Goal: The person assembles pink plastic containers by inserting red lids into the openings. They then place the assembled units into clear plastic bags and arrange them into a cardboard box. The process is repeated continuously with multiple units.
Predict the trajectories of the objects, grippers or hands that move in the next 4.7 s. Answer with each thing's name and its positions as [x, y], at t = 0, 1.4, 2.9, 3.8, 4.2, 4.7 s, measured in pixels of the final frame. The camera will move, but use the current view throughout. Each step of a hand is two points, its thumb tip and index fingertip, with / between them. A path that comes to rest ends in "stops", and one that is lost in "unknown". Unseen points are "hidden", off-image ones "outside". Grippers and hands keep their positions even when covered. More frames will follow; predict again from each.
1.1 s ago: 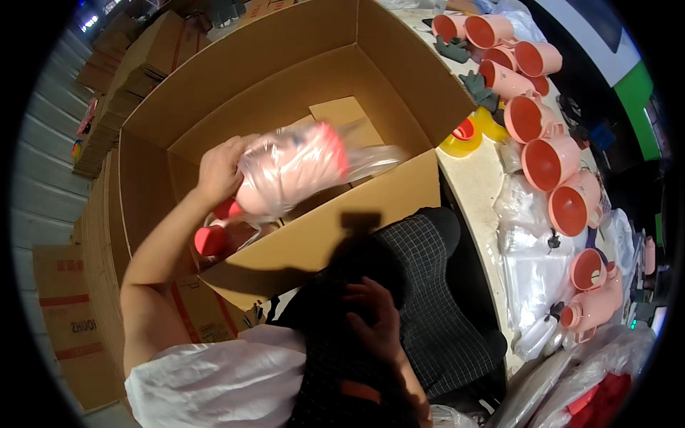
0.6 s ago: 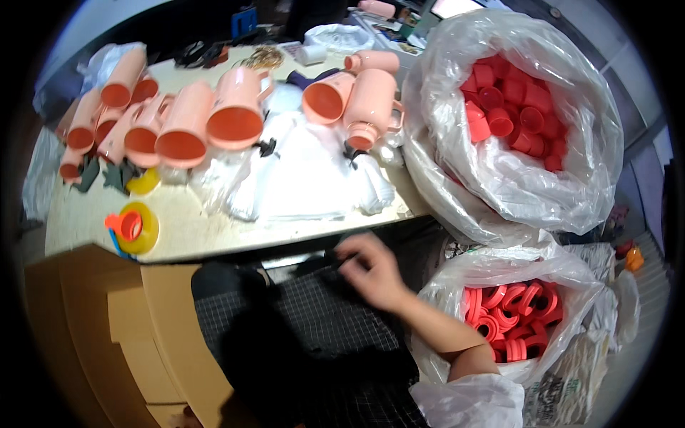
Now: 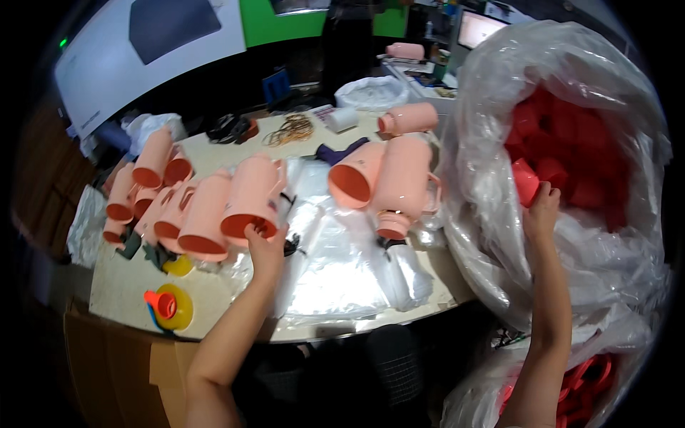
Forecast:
pink plastic container: [254, 198] [336, 418] [350, 420] [354, 410] [347, 414] [346, 415]
clear plastic bag: hidden hidden hidden [335, 285] [353, 269] [381, 297]
left hand: [281, 228]/[262, 223] [338, 406]/[336, 390] outside/[332, 414] outside/[330, 409] [357, 284]/[355, 285] [368, 307]/[373, 318]
right hand: [525, 201]/[542, 182] [541, 365]/[549, 354] [379, 418]/[380, 386] [380, 391]/[378, 367] [378, 387]/[370, 358] [381, 324]/[386, 317]

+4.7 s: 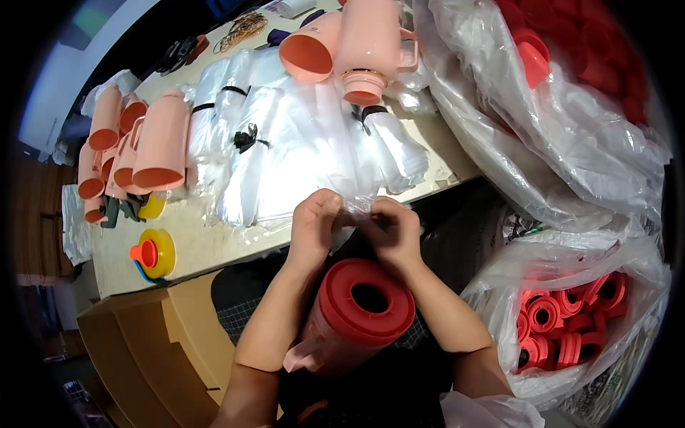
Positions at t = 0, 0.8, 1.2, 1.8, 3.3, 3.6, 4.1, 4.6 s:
pink plastic container: [334, 340] [310, 331] [206, 351] outside hidden hidden hidden hidden
pink plastic container: [163, 141] [163, 141] [163, 141] [163, 141] [294, 269] [272, 268] [324, 323] [351, 323]
red ring lid: [367, 301] [350, 280] [168, 288] hidden hidden hidden hidden hidden
clear plastic bag: [348, 182] [324, 284] [200, 354] [245, 422] hidden hidden hidden hidden
red cup-shaped cap: [534, 62] [534, 62] hidden hidden [363, 286] [371, 296] hidden hidden
red ring lid: hidden hidden hidden hidden hidden hidden [560, 281] [539, 303]
left hand: [336, 197]/[346, 210] [297, 322]/[287, 304] [213, 380]/[195, 374] [214, 391]/[212, 389] [231, 324]/[232, 302] [184, 329]/[194, 296] [325, 352]/[316, 303] [329, 376]/[308, 345]
right hand: [358, 217]/[363, 208] [384, 313]/[386, 300] [307, 403]/[275, 383] [336, 353]/[322, 338] [370, 291]/[361, 247] [383, 293]/[374, 267] [542, 274]/[552, 272] [541, 309]/[545, 291]

